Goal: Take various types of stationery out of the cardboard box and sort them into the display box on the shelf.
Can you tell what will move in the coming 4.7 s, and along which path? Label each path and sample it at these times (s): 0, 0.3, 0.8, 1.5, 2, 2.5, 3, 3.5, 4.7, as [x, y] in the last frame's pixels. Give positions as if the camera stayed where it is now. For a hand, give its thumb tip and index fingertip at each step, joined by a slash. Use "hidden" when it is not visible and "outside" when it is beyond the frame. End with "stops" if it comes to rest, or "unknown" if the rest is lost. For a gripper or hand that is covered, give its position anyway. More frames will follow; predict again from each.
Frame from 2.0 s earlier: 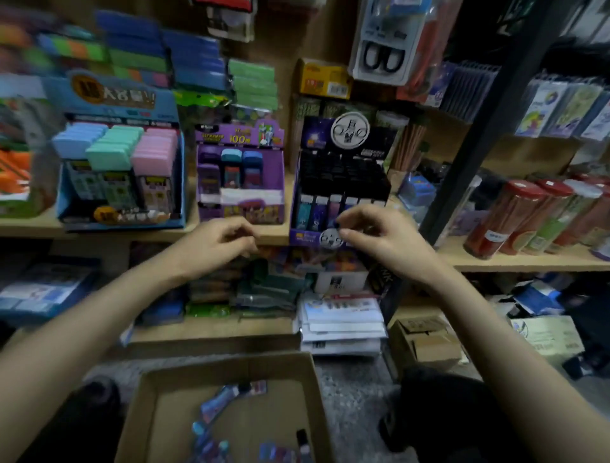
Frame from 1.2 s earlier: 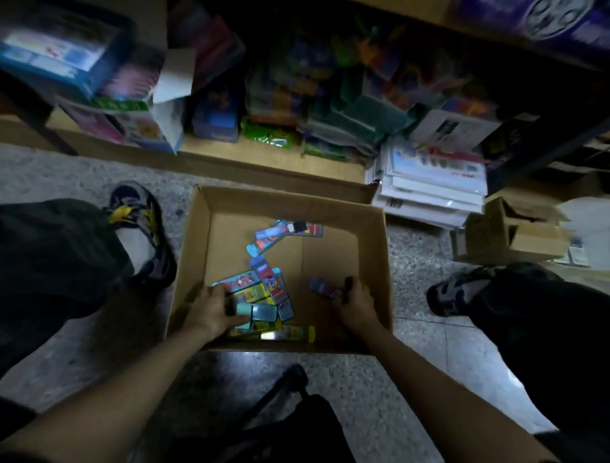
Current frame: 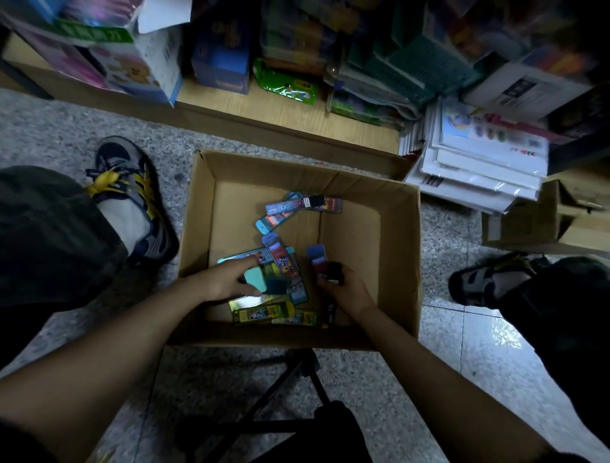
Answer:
slim black-capped lead case: [331, 291] [332, 276] [374, 300] hidden hidden hidden hidden outside hidden
blue-capped lead case with red cartoon label: [319, 263] [324, 239] [337, 229] outside hidden hidden hidden hidden hidden
teal cartoon lead case: hidden [292, 230] [337, 186] hidden hidden hidden hidden hidden hidden
wide mint-capped lead case: [266, 282] [276, 263] [314, 236] outside hidden hidden hidden hidden hidden
left hand: [260, 292]/[267, 272] [287, 237]/[285, 232] [345, 218]/[346, 211] outside unknown
right hand: [320, 280]/[317, 268] [318, 256]/[317, 250] [329, 247]/[336, 226] unknown

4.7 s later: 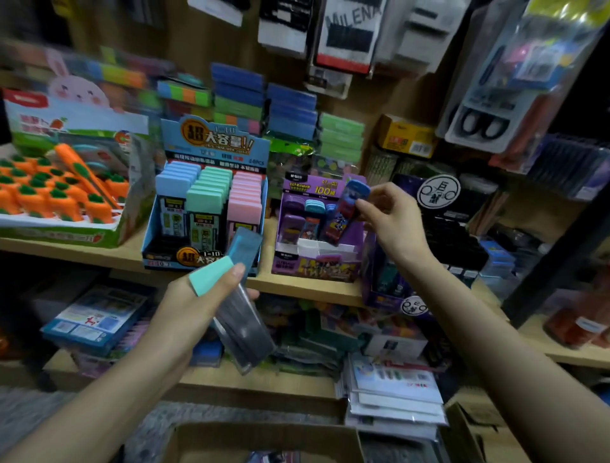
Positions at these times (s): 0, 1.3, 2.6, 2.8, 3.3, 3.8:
blue-capped lead case with red cartoon label: [344, 212] [335, 226] stops
teal cartoon lead case: [238, 263] [276, 276] [326, 328] [343, 249] [313, 218] [311, 220]
wide mint-capped lead case: [232, 314] [261, 337] [302, 318] [286, 312] [243, 308] [253, 310]
left hand: [242, 267]/[246, 270] [273, 287]/[282, 286] [332, 302]/[332, 291] [305, 273]/[301, 270] [262, 267]/[262, 257] [250, 253]/[274, 259]
right hand: [356, 202]/[361, 200] [278, 267]/[272, 272] [335, 282]/[333, 283] [360, 214]/[358, 211] [318, 192]/[319, 188] [314, 205]/[316, 205]

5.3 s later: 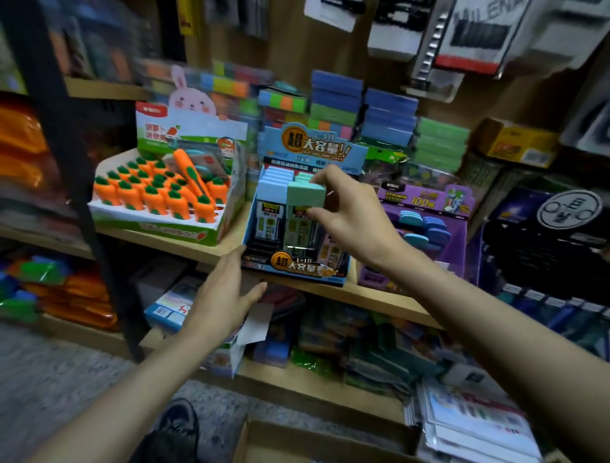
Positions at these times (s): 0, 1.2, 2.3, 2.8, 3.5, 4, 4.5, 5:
wide mint-capped lead case: [302, 218] [299, 230] stops
blue-capped lead case with red cartoon label: hidden hidden outside outside outside outside outside [432, 388]
teal cartoon lead case: hidden hidden outside outside outside outside outside [406, 390]
teal cartoon lead case: hidden hidden outside outside outside outside outside [427, 376]
left hand: [265, 279]/[242, 239] [264, 268]/[241, 236] outside outside outside outside outside/[387, 461] [429, 379]/[416, 354]
right hand: [307, 209]/[310, 188] [302, 222]/[309, 202] outside outside outside outside [417, 455]/[398, 455] [459, 365]/[461, 364]

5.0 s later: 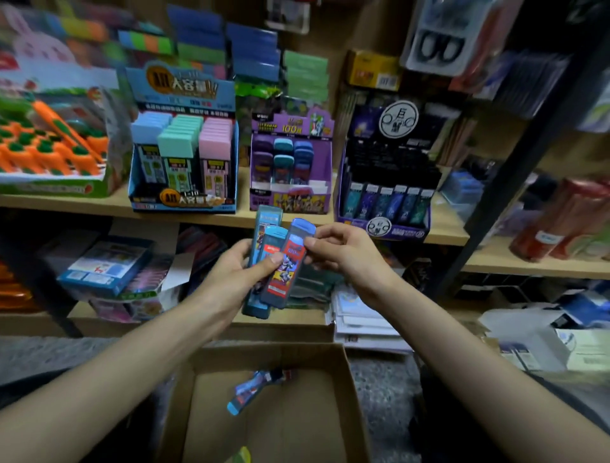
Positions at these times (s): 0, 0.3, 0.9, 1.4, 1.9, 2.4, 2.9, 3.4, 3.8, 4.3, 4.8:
blue-capped lead case with red cartoon label: [288, 263] [304, 225] [301, 154] [304, 165] stops
teal cartoon lead case: [268, 267] [249, 234] [207, 213] [211, 215] [242, 224] [288, 143] [291, 148] [285, 152] [282, 162] [276, 152] hidden
teal cartoon lead case: [262, 243] [240, 207] [198, 177] [201, 179] [230, 188] [218, 184] [245, 193] [257, 201] [261, 204] [284, 206] [285, 153]
left hand: [281, 254]/[278, 243] [251, 209]/[255, 207] [210, 189]/[213, 183] [215, 191]/[217, 185] [246, 197]/[249, 195] [222, 189]/[225, 179] [248, 195]/[245, 190] [258, 195]/[261, 185] [265, 192]/[270, 186] [292, 196]/[295, 188] [267, 210]/[266, 181]
right hand: [303, 241]/[305, 241] [319, 210]/[322, 209] [309, 142]/[312, 138] [307, 159]/[314, 161] [252, 187]/[245, 198] [301, 113]/[299, 115] [300, 122]/[301, 126] [292, 124]/[292, 124] [285, 148]/[293, 139] [284, 178]/[278, 176] [291, 134]/[289, 127]

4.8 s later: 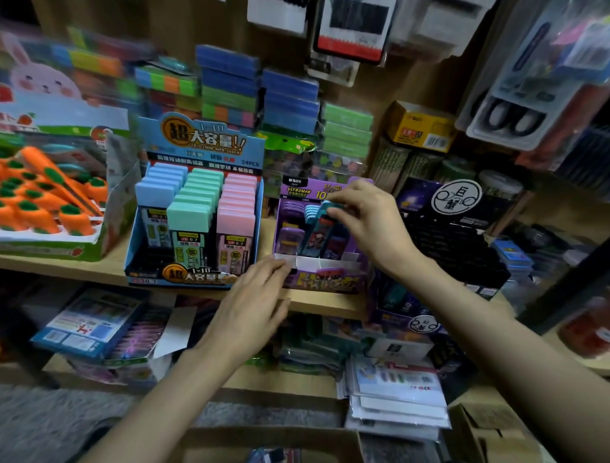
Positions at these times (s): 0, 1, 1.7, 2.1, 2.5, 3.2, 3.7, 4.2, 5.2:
blue-capped lead case with red cartoon label: outside outside outside outside outside outside [307, 403] [368, 227] [345, 239]
slim black-capped lead case: outside outside [258, 462] outside outside [278, 442] [298, 368] [281, 300] [301, 295]
teal cartoon lead case: hidden outside outside outside outside [261, 447] [275, 373] [263, 307] [278, 310]
left hand: [292, 295]/[292, 257] outside outside/[239, 458] outside outside [286, 453]/[284, 431] [306, 393]/[303, 356] [284, 310]/[285, 292] [305, 316]/[303, 289]
right hand: [330, 208]/[327, 198] outside outside/[289, 450] outside outside [305, 448]/outside [327, 362]/[329, 358] [385, 208]/[391, 204] [312, 250]/[319, 254]

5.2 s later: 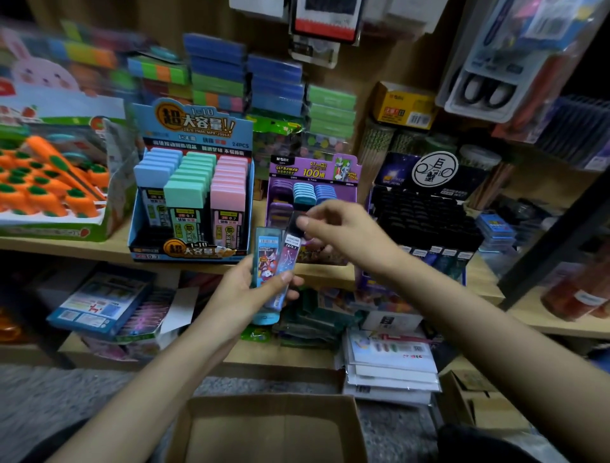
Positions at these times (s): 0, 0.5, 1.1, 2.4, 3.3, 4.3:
slim black-capped lead case: [287, 258] [359, 194] [445, 257] [444, 260] [436, 263] hidden
teal cartoon lead case: [267, 273] [260, 275] [328, 289] [348, 307] [351, 297] [349, 214]
left hand: [290, 275]/[290, 255] [270, 254]/[274, 254] [339, 274]/[343, 270] [365, 313]/[365, 303] [354, 288]/[354, 277] [308, 248]/[302, 225]
right hand: [296, 219]/[303, 223] [368, 175]/[382, 171] [455, 248]/[461, 237] [371, 282]/[364, 279] [437, 250]/[450, 239] [360, 195]/[363, 183]

